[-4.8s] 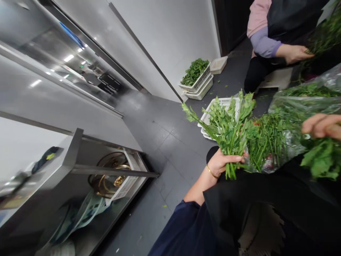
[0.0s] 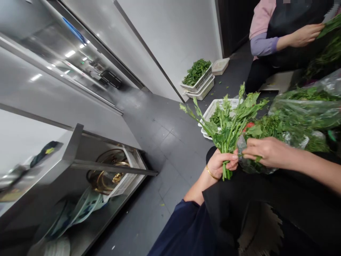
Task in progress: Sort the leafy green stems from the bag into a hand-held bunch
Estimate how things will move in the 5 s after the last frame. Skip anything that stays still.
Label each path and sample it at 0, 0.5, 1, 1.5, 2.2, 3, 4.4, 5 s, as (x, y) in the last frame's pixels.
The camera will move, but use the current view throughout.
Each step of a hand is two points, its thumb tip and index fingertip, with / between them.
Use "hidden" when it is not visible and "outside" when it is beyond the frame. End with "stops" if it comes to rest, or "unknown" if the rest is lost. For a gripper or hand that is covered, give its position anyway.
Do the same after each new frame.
bunch of leafy green stems: (226, 134) (200, 139) (205, 135) (214, 130) (220, 135) (218, 133) (227, 137) (220, 134)
handful of green leafy sprigs: (258, 154) (261, 113) hidden hidden hidden hidden hidden hidden
handful of green leafy sprigs: hidden hidden hidden hidden (245, 145) (261, 149) hidden (307, 165)
left hand: (237, 158)/(235, 157) (218, 156)/(217, 156) (221, 153)/(221, 156) (230, 150)/(229, 149) (237, 154)/(236, 156) (236, 153)/(232, 152) (242, 163)/(239, 158) (229, 158)/(231, 154)
right hand: (244, 156)/(241, 158) (258, 95)/(258, 97) (234, 101)/(233, 97) unknown

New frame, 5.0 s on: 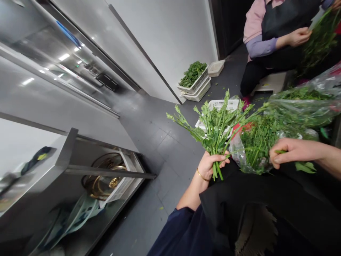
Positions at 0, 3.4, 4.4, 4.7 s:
handful of green leafy sprigs: (298, 162) (266, 134) (296, 146) (293, 147)
left hand: (225, 158)/(227, 155) (231, 159)/(233, 160) (232, 157)/(228, 154) (234, 155)/(230, 153)
right hand: (272, 158)/(276, 167) (272, 136)/(255, 130) (291, 129)/(285, 128) (273, 142)/(269, 141)

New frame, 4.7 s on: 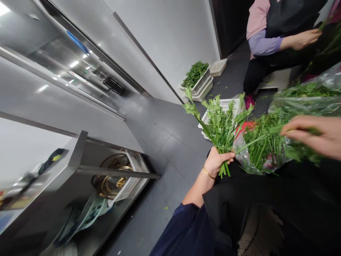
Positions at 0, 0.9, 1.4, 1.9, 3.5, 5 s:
bunch of leafy green stems: (221, 132) (221, 133) (227, 137) (233, 138) (230, 140) (227, 138)
handful of green leafy sprigs: (299, 146) (285, 158) (277, 140) (286, 158) (302, 151) (311, 160)
left hand: (238, 155)/(233, 153) (234, 154)/(232, 155) (239, 159)/(239, 157) (239, 161)/(242, 161) (242, 165)/(244, 160) (243, 163)/(242, 161)
right hand: (278, 141)/(273, 141) (265, 153)/(271, 157) (266, 138)/(265, 134) (259, 153)/(261, 154) (278, 137)/(287, 138) (290, 130)/(287, 135)

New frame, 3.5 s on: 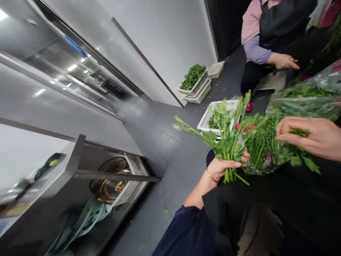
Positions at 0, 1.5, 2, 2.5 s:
handful of green leafy sprigs: (299, 151) (309, 159) (270, 135) (274, 145)
left hand: (242, 166)/(244, 160) (243, 163)/(241, 162) (245, 164)/(244, 161) (243, 159)/(241, 160)
right hand: (276, 138)/(284, 138) (287, 130)/(285, 135) (272, 133)/(266, 137) (269, 140)/(265, 140)

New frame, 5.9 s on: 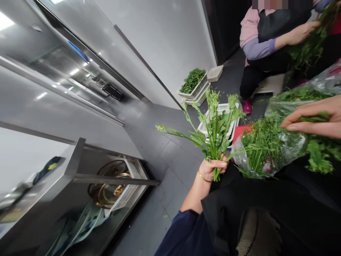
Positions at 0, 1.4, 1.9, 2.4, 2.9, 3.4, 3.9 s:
bunch of leafy green stems: (214, 138) (220, 137) (226, 140) (215, 141) (215, 138) (221, 140) (219, 140)
handful of green leafy sprigs: (319, 148) (255, 161) (295, 156) (269, 145) (290, 156) (250, 161) hidden
left hand: (226, 165)/(224, 162) (237, 160)/(232, 160) (236, 166)/(240, 168) (230, 158)/(232, 157) (230, 157)/(230, 157) (238, 158)/(235, 159) (231, 159)/(236, 158)
right hand: (281, 131)/(270, 126) (250, 153)/(242, 152) (274, 137)/(281, 138) (271, 144)/(273, 142) (280, 137)/(283, 139) (241, 160)/(240, 159) unknown

